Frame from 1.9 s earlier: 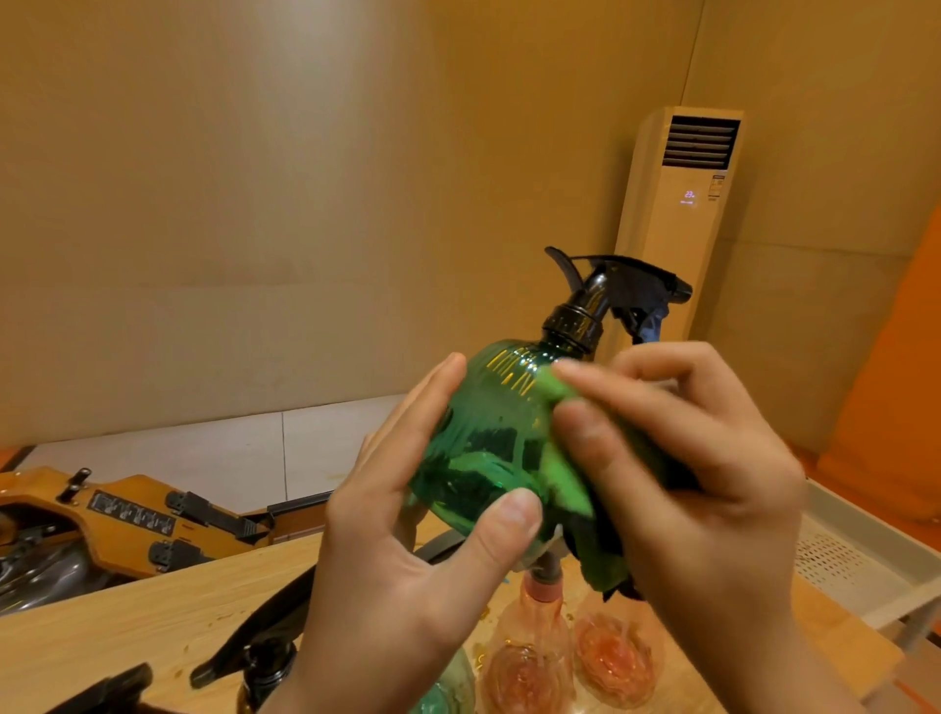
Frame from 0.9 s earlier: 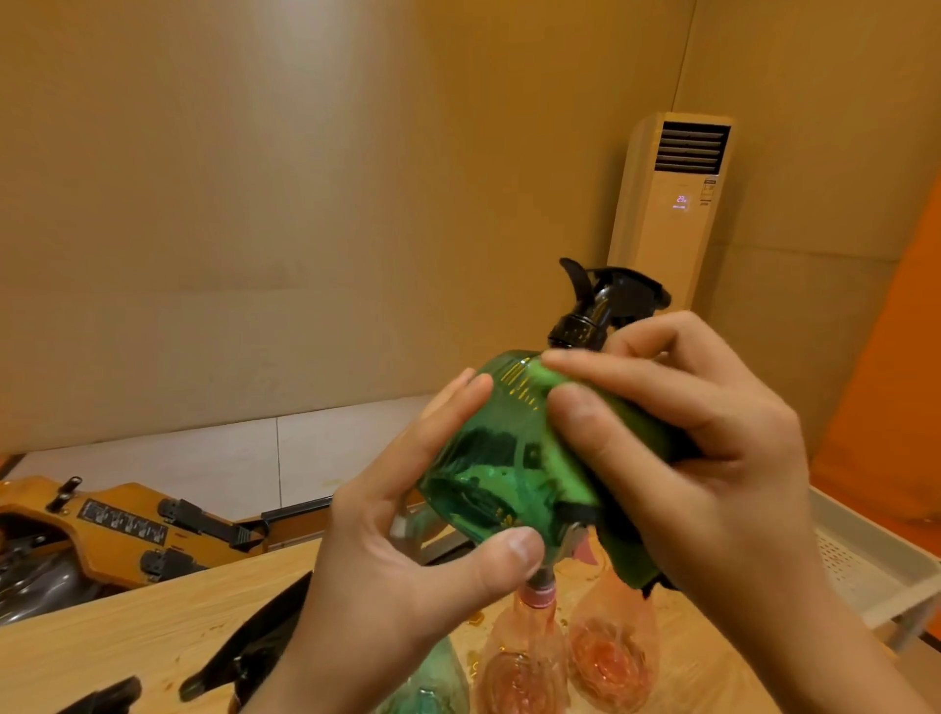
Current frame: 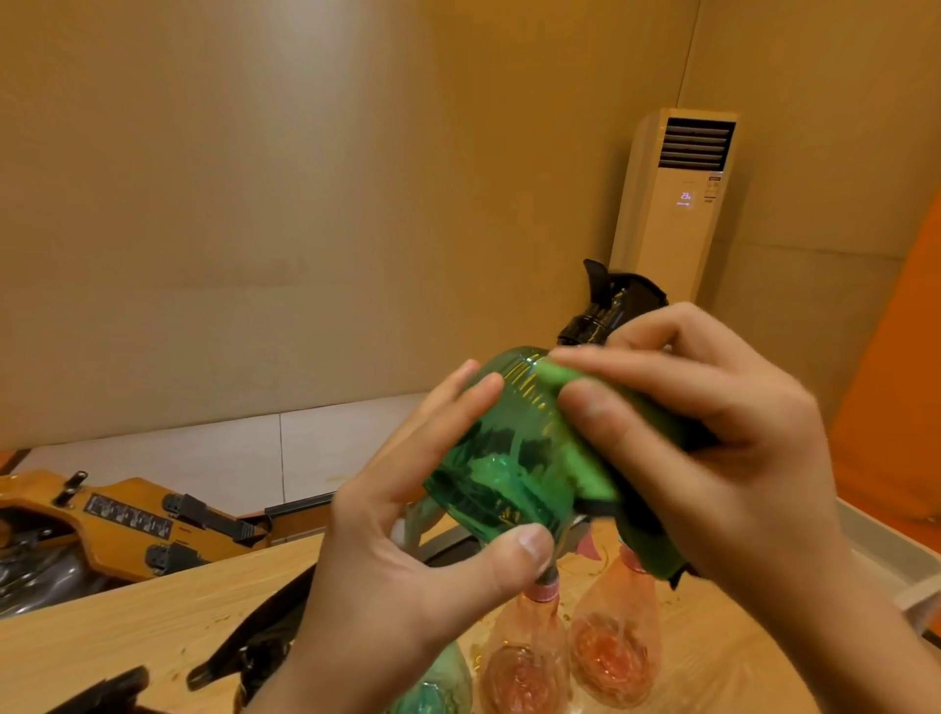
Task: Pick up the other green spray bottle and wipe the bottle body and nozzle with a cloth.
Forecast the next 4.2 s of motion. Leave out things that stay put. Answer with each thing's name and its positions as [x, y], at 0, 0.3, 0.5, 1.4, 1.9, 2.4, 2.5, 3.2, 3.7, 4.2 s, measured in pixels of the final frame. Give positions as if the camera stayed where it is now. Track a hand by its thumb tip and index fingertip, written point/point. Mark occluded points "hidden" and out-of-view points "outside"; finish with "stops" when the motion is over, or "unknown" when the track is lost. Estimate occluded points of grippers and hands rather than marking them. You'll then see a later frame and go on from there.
green ribbed spray bottle with black trigger: [518, 420] [541, 423] [518, 424] [553, 417] [522, 420] [519, 423] [536, 419] [521, 406] [532, 401] [507, 382]
green cloth with black trim: [610, 471] [636, 460] [603, 482] [648, 458] [602, 476] [600, 474] [632, 463] [606, 457] [624, 444] [591, 464]
left hand: [549, 563]/[509, 394] [571, 570]/[539, 407] [559, 564]/[528, 402] [572, 563]/[515, 387] [576, 572]/[505, 394] [577, 580]/[518, 402] [582, 579]/[522, 402] [574, 565]/[505, 388] [549, 537]/[491, 366] [517, 492]/[456, 357]
right hand: [578, 387]/[557, 352] [590, 371]/[568, 345] [568, 403]/[546, 362] [660, 373]/[625, 340] [564, 405]/[549, 368] [566, 404]/[551, 369] [586, 382]/[571, 353] [594, 362]/[571, 336] [619, 355]/[600, 330] [587, 400]/[593, 350]

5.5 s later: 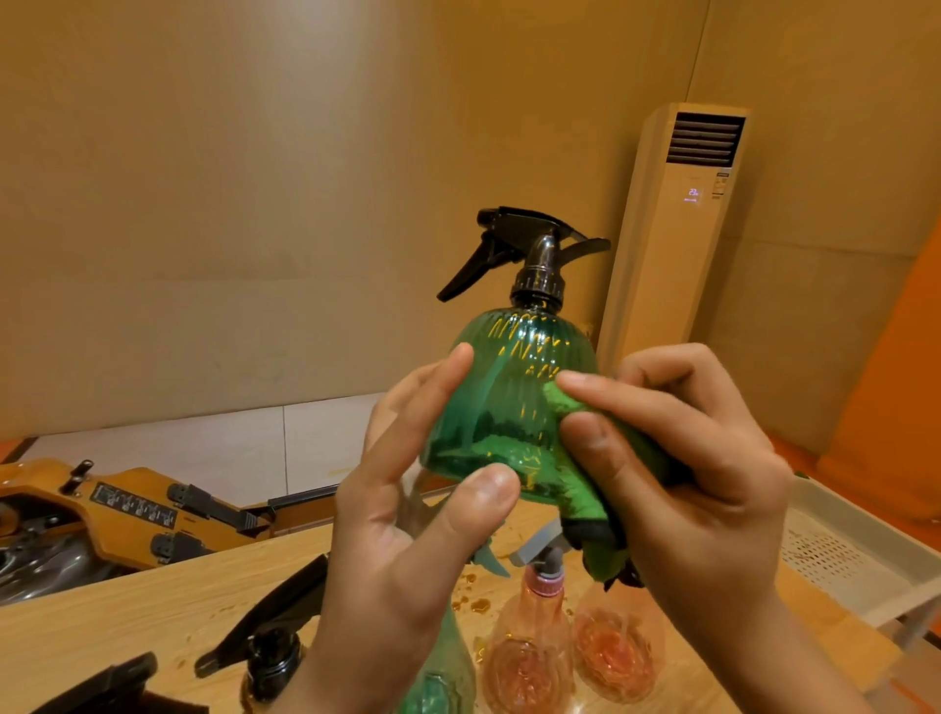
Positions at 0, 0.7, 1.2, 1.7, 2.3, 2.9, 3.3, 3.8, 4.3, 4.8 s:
green ribbed spray bottle with black trigger: [518, 375] [516, 378] [511, 380] [519, 376] [518, 376] [535, 384] [528, 376] [536, 371] [525, 383] [513, 386]
green cloth with black trim: [591, 486] [564, 515] [584, 505] [575, 528] [580, 525] [594, 524] [583, 539] [614, 514] [599, 513] [568, 528]
left hand: [507, 493]/[479, 361] [511, 505]/[490, 373] [527, 518]/[471, 343] [528, 489]/[477, 344] [529, 510]/[426, 323] [544, 511]/[477, 348] [541, 511]/[468, 346] [523, 497]/[486, 353] [529, 511]/[502, 369] [525, 509]/[502, 373]
right hand: [573, 425]/[571, 380] [563, 453]/[560, 401] [580, 438]/[575, 390] [571, 459]/[556, 418] [579, 457]/[572, 419] [587, 459]/[586, 415] [574, 477]/[570, 429] [641, 427]/[613, 379] [598, 435]/[590, 385] [567, 453]/[568, 400]

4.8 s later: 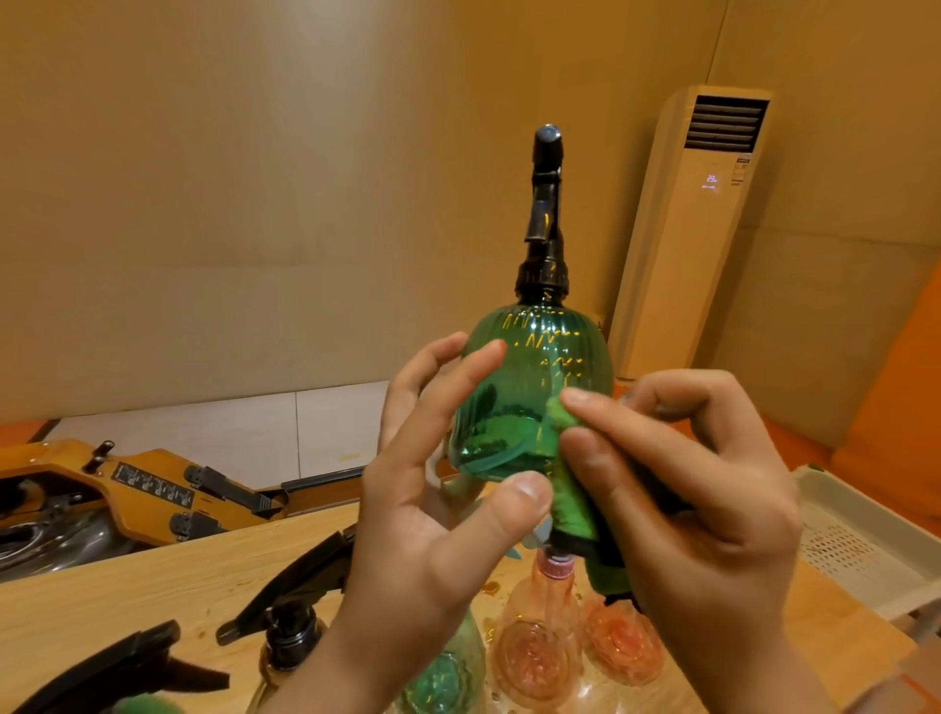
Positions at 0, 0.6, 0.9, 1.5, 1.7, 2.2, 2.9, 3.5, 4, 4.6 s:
green ribbed spray bottle with black trigger: [532, 365] [558, 371] [555, 373] [532, 369] [533, 372] [548, 363] [523, 375] [533, 384] [549, 371] [525, 384]
green cloth with black trim: [585, 508] [634, 499] [630, 501] [588, 519] [610, 507] [631, 504] [613, 499] [616, 505] [652, 490] [611, 505]
left hand: [542, 488]/[521, 352] [558, 492]/[528, 334] [579, 516]/[523, 346] [567, 500]/[508, 341] [572, 498]/[511, 342] [563, 489]/[527, 328] [591, 521]/[532, 340] [592, 538]/[544, 358] [550, 488]/[531, 334] [594, 543]/[539, 338]
right hand: [585, 434]/[587, 381] [651, 415]/[638, 378] [655, 417]/[639, 379] [591, 445]/[591, 394] [611, 430]/[610, 383] [665, 413]/[637, 367] [590, 429]/[586, 394] [590, 432]/[587, 400] [653, 400]/[650, 386] [569, 454]/[567, 420]

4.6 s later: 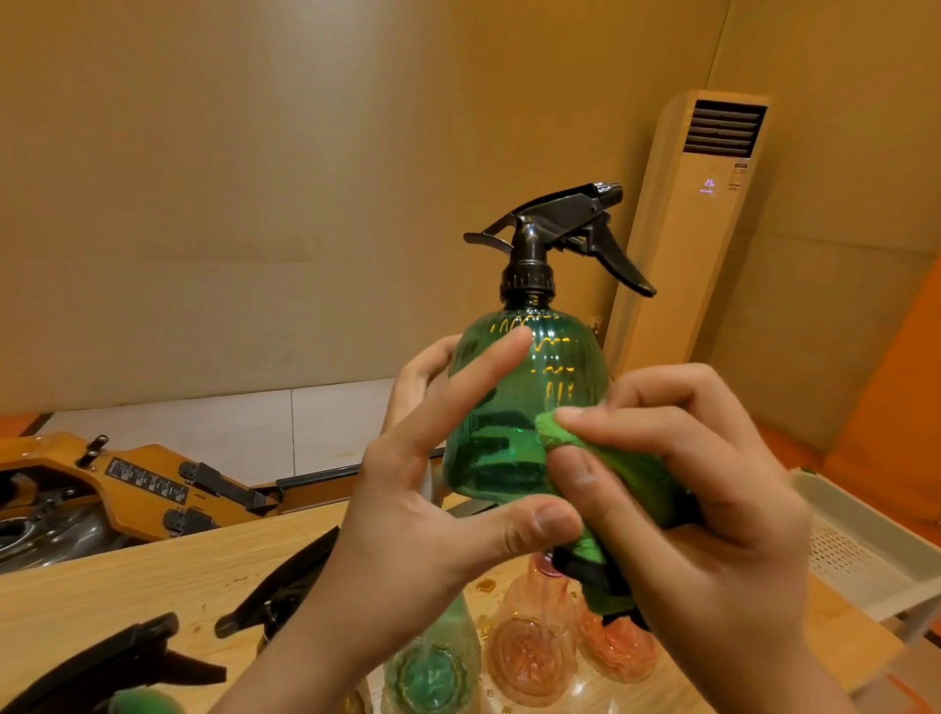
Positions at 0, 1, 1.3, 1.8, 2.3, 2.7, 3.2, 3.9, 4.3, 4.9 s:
green ribbed spray bottle with black trigger: [526, 380] [566, 388] [567, 394] [534, 382] [536, 374] [536, 369] [541, 373] [555, 383] [566, 373] [552, 323]
green cloth with black trim: [610, 501] [664, 496] [666, 489] [614, 507] [610, 508] [619, 502] [603, 507] [637, 500] [661, 465] [663, 386]
left hand: [594, 536]/[541, 335] [576, 515]/[542, 335] [522, 454]/[527, 336] [539, 456]/[522, 343] [544, 459]/[532, 334] [523, 469]/[508, 316] [540, 488]/[482, 317] [568, 489]/[498, 324] [587, 523]/[567, 358] [533, 471]/[525, 249]
right hand: [569, 450]/[567, 417] [660, 409]/[669, 395] [662, 405]/[659, 387] [604, 434]/[598, 411] [602, 441]/[602, 404] [609, 426]/[600, 395] [580, 433]/[588, 397] [613, 431]/[620, 397] [652, 374]/[640, 358] [629, 242]/[603, 248]

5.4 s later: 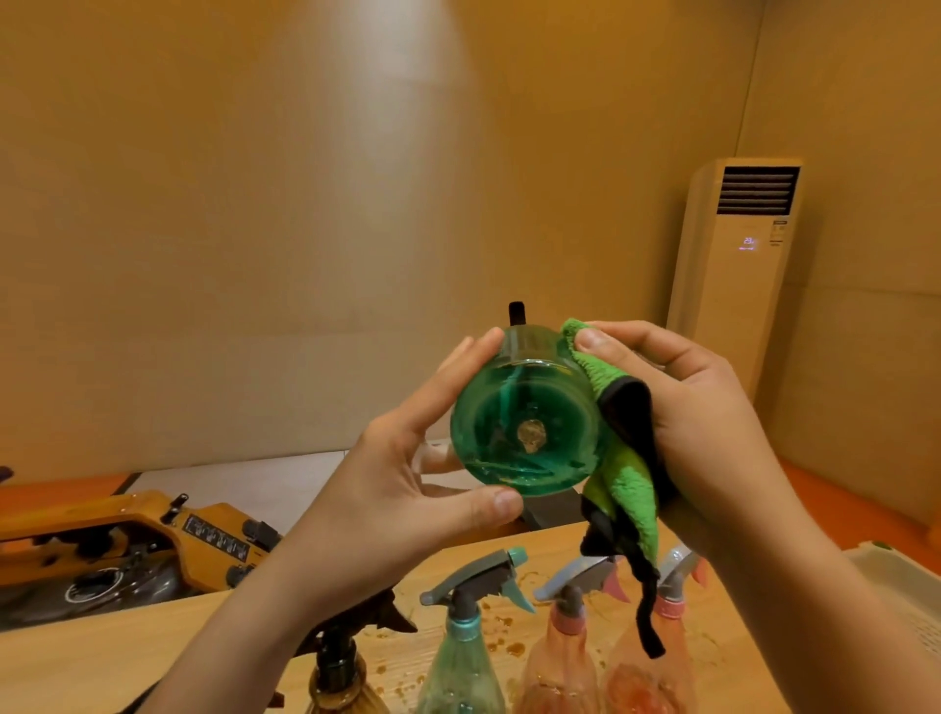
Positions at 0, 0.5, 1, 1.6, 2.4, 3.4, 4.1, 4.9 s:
green ribbed spray bottle with black trigger: [526, 405] [536, 399] [473, 406] [444, 425] [472, 452] [453, 439] [462, 456] [454, 467]
green cloth with black trim: [625, 456] [638, 447] [564, 453] [547, 476] [551, 453] [539, 464] [541, 480] [524, 503]
left hand: [524, 510]/[498, 331] [540, 484]/[486, 313] [509, 516]/[456, 343] [485, 537]/[432, 362] [502, 563]/[475, 385] [497, 542]/[448, 360] [509, 553]/[467, 370] [511, 563]/[478, 380]
right hand: [588, 337]/[565, 338] [588, 335]/[566, 338] [538, 354]/[513, 357] [517, 426]/[506, 398] [508, 404]/[497, 381] [511, 414]/[501, 386] [497, 434]/[492, 416] [475, 467]/[469, 452]

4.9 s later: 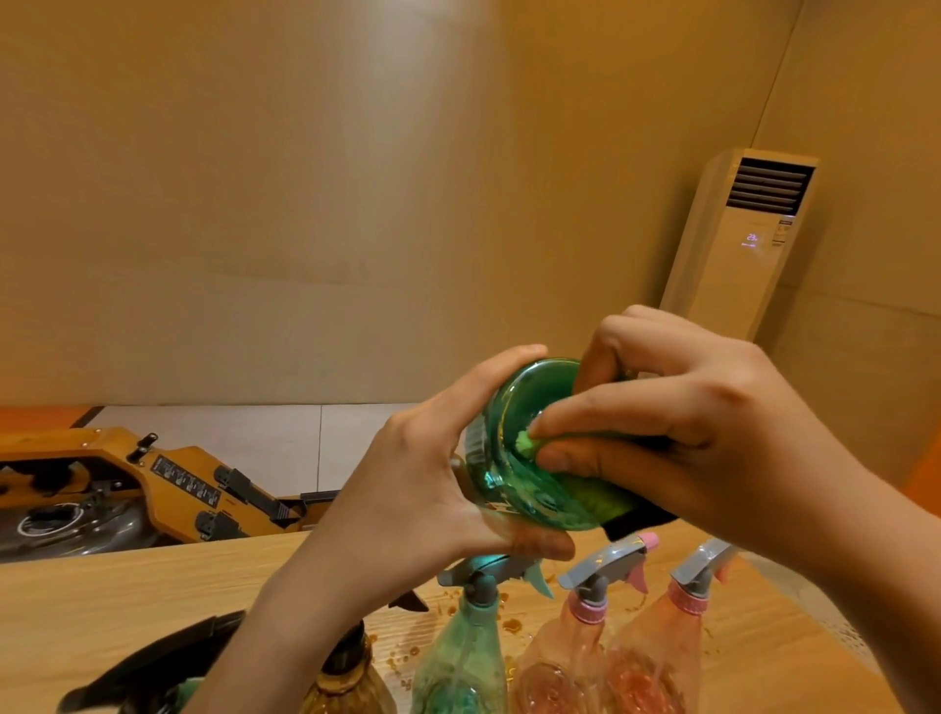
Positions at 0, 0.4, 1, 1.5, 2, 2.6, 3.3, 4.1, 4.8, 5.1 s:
green ribbed spray bottle with black trigger: [518, 439] [516, 447] [558, 442] [597, 504] [671, 545] [751, 624] outside outside [780, 655] [756, 636]
green cloth with black trim: [606, 489] [590, 481] [674, 487] [725, 582] [773, 646] outside outside outside outside outside
left hand: [579, 555]/[556, 338] [588, 561]/[564, 346] [582, 580]/[566, 341] [589, 621]/[616, 424] outside/[706, 579] [716, 711]/[717, 532] outside/[816, 674] outside/[820, 647] [760, 673]/[735, 599] [739, 659]/[705, 581]
right hand: [549, 441]/[536, 422] [546, 422]/[543, 404] [623, 420]/[611, 400] [673, 417]/[621, 415] [728, 489]/[685, 468] [839, 595]/[762, 570] outside/[923, 681] outside/[934, 672] [826, 679]/[791, 610] [786, 659]/[785, 606]

